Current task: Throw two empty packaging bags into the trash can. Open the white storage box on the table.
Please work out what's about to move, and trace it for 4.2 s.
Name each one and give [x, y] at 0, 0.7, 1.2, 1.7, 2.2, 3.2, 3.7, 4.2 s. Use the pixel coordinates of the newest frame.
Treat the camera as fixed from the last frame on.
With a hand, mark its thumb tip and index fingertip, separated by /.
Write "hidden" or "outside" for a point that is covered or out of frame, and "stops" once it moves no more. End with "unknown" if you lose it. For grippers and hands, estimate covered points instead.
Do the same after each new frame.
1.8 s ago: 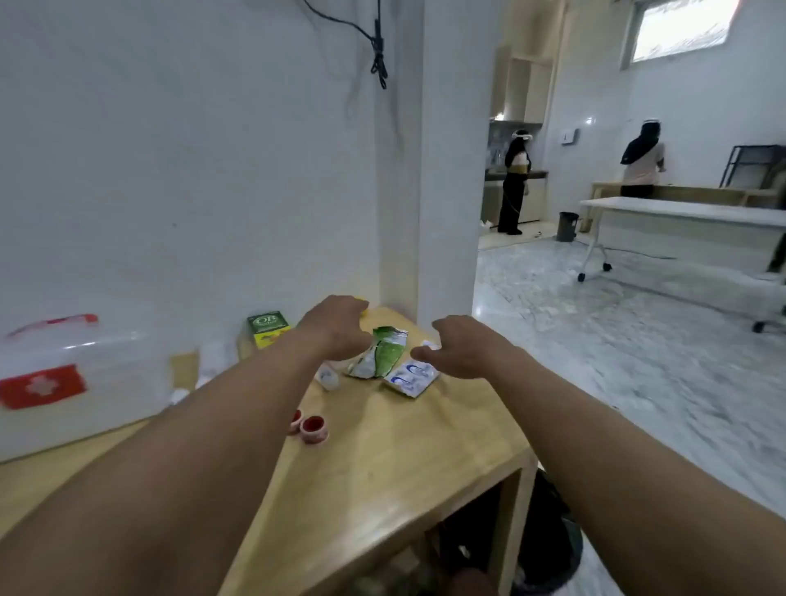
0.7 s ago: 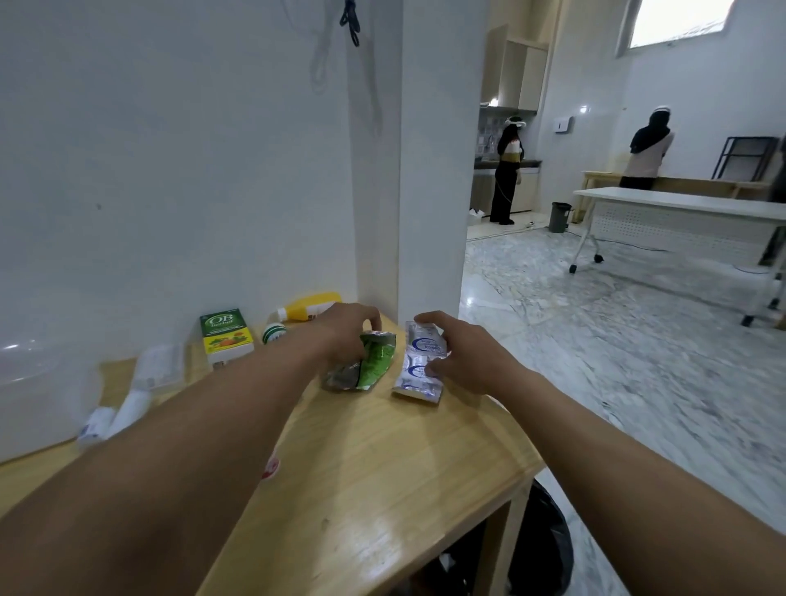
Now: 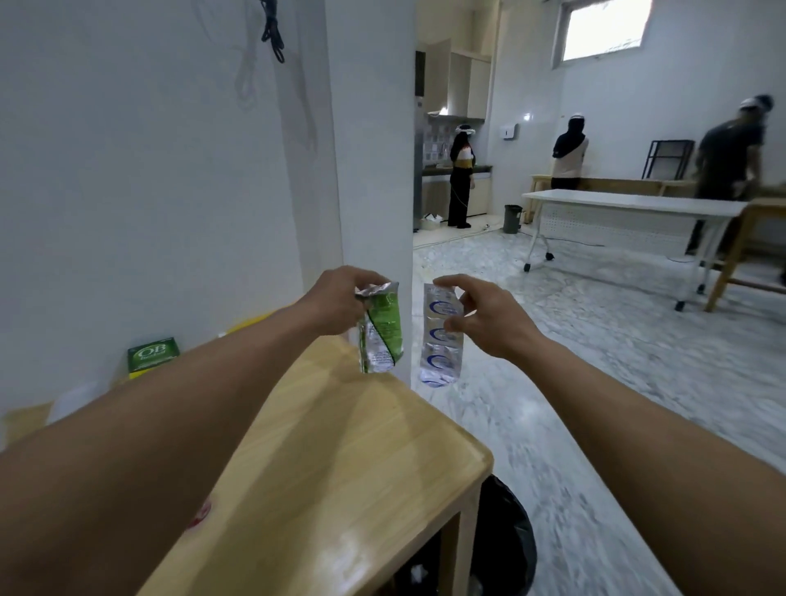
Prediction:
green foil packet: [381, 327] [448, 369] [455, 463] hidden hidden hidden hidden hidden
silver and blue foil packet: [441, 335] [490, 411] [490, 486] hidden hidden hidden hidden hidden
left hand: [357, 303]/[386, 284] [439, 353]/[459, 348] [445, 406]/[468, 398] [446, 359]/[445, 335] [259, 299]/[252, 264] outside outside outside
right hand: [448, 323]/[436, 282] [503, 399]/[489, 369] [504, 453]/[494, 429] [489, 374]/[495, 362] [344, 306]/[365, 283] outside outside outside

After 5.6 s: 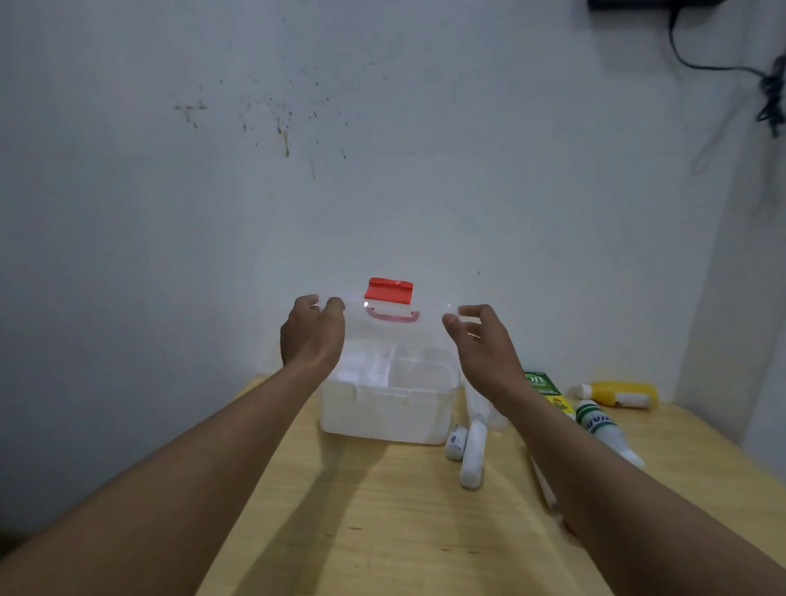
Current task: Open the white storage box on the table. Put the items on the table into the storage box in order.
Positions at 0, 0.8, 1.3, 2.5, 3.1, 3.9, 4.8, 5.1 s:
green and yellow medicine carton: [548, 392] hidden hidden [521, 382] [457, 343] [409, 383] [426, 392] [426, 392]
left hand: [334, 300]/[318, 296] [346, 314]/[327, 287] [351, 317]/[325, 286] [418, 381]/[403, 352] [380, 378]/[370, 351] [378, 382]/[368, 349] [407, 392]/[397, 360] [411, 392]/[403, 360]
right hand: [449, 313]/[457, 309] [444, 342]/[456, 295] [441, 347]/[458, 302] [533, 399]/[540, 384] [472, 328]/[474, 317] [420, 379]/[419, 368] [535, 398]/[525, 394] [512, 409]/[501, 400]

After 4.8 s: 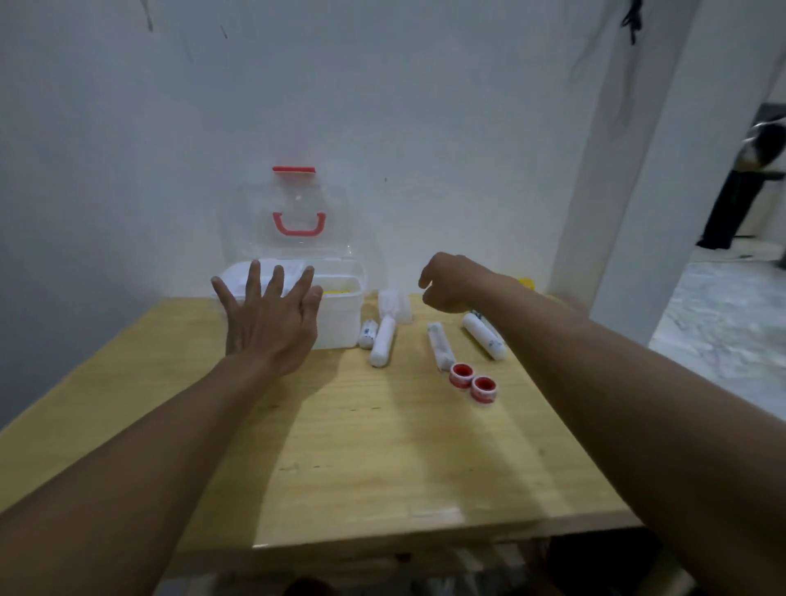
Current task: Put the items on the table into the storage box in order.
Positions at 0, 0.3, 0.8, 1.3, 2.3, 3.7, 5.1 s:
flat clear gauze packet: [394, 305] [394, 305] [399, 307] [400, 256] [331, 287] hidden hidden
long white bandage roll: [383, 340] [383, 340] [383, 340] [383, 340] [383, 340] [383, 340] [415, 295]
long white bandage roll: [440, 345] [440, 345] [440, 345] [440, 345] [440, 345] [440, 345] [443, 306]
left hand: [317, 289]/[308, 263] [321, 288]/[315, 263] [319, 287]/[316, 264] [292, 274]/[289, 254] [272, 277]/[272, 257] [312, 281]/[306, 258] [279, 282]/[275, 262]
right hand: [435, 289]/[428, 288] [418, 302]/[410, 298] [382, 309]/[404, 298] [404, 258]/[428, 249] [335, 271]/[339, 263] [388, 239]/[375, 245] [430, 304]/[437, 297]

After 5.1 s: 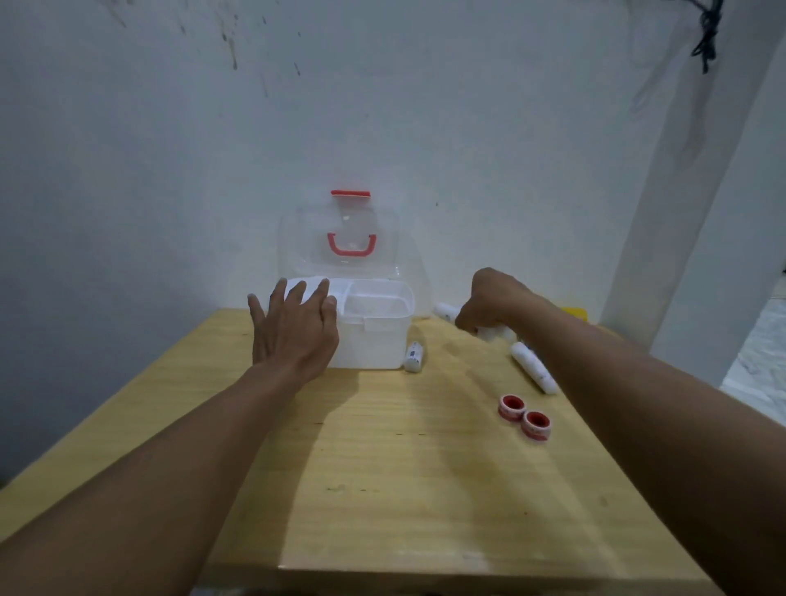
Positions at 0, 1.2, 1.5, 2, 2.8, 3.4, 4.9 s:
long white bandage roll: [457, 317] [380, 310] hidden hidden hidden hidden hidden
long white bandage roll: [486, 329] [387, 306] hidden hidden hidden hidden hidden
white bandage roll with printed wrapper: [534, 367] hidden hidden hidden [535, 372] [465, 364] [424, 275]
small white bandage roll: [414, 356] [414, 356] [414, 356] [414, 356] [414, 356] [414, 356] [396, 273]
left hand: [326, 298]/[322, 279] [315, 297]/[315, 277] [315, 297]/[316, 278] [317, 291]/[317, 272] [354, 310]/[345, 286] [354, 312]/[346, 288] [314, 305]/[316, 288]
right hand: [473, 327]/[481, 321] [386, 307]/[369, 309] [377, 300]/[358, 314] [373, 272]/[366, 282] [514, 341]/[507, 335] [456, 337]/[460, 335] [398, 280]/[404, 265]

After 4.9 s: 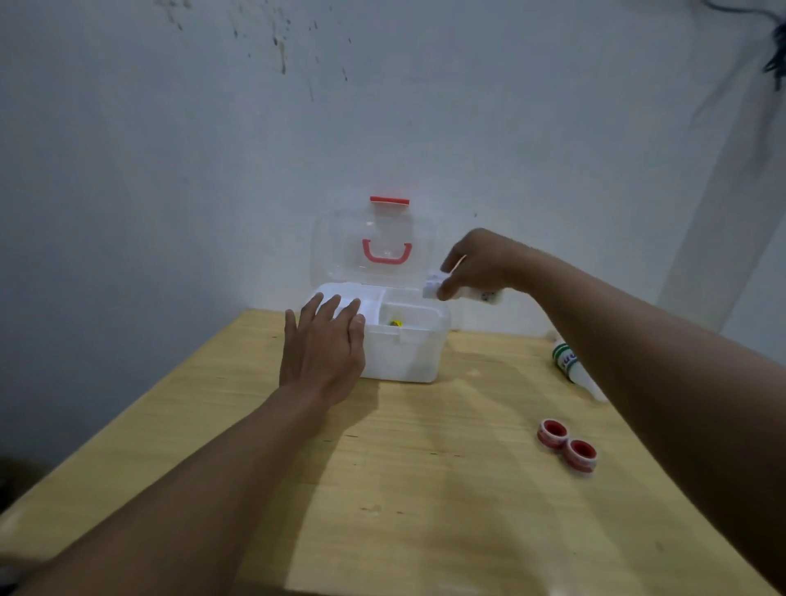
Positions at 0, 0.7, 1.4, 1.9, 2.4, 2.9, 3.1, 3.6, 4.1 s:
white bandage roll with printed wrapper: [473, 292] [425, 320] hidden hidden hidden hidden hidden hidden hidden
small white bandage roll: [436, 286] [402, 320] hidden hidden hidden hidden hidden hidden hidden
white bottle with green label: [576, 370] [576, 370] [576, 370] [576, 370] [576, 370] [584, 369] [564, 352] [492, 285] [425, 304]
left hand: [353, 315]/[354, 298] [353, 314]/[352, 296] [353, 314]/[353, 299] [364, 304]/[365, 281] [399, 314]/[392, 295] [402, 318]/[395, 299] [396, 313]/[389, 294] [389, 316]/[387, 296] [386, 317]/[384, 299]
right hand: [441, 295]/[446, 280] [402, 323]/[394, 319] [407, 322]/[390, 332] [431, 284]/[410, 293] [532, 311]/[517, 304] [592, 397]/[593, 365] [576, 353]/[587, 342] [501, 249]/[500, 236] [430, 270]/[420, 257]

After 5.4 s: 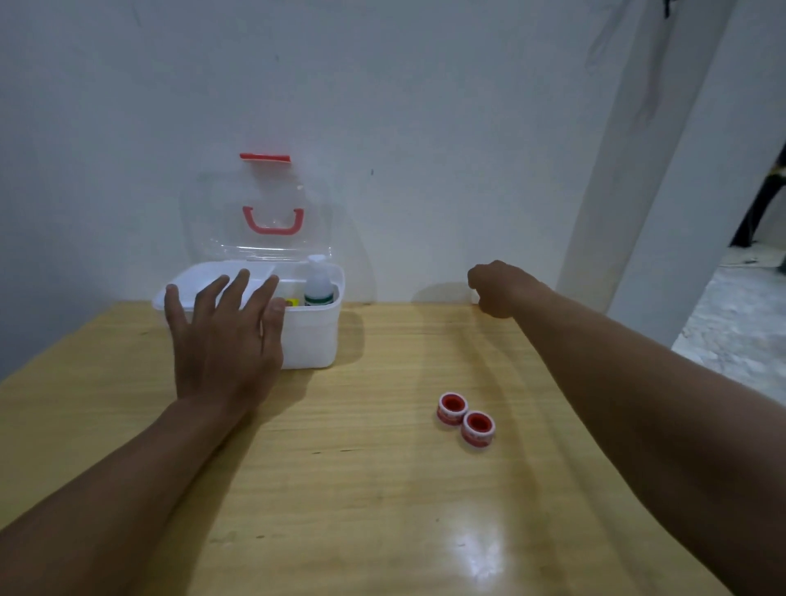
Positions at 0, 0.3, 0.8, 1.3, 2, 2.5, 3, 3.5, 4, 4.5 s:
yellow bottle with white cap: hidden hidden hidden [452, 280] [316, 247] [308, 281] [299, 284] [301, 285] [286, 279] [304, 297]
left hand: [273, 298]/[268, 279] [276, 298]/[271, 280] [275, 303]/[264, 282] [268, 301]/[262, 272] [230, 309]/[241, 276] [227, 316]/[240, 282] stops
right hand: [488, 295]/[478, 285] [491, 296]/[484, 290] [484, 293]/[474, 280] [451, 247]/[449, 241] [329, 206]/[316, 201] [314, 253]/[303, 253] [304, 254]/[287, 255] [305, 256]/[290, 257] [295, 246]/[283, 244] [315, 274]/[295, 276]

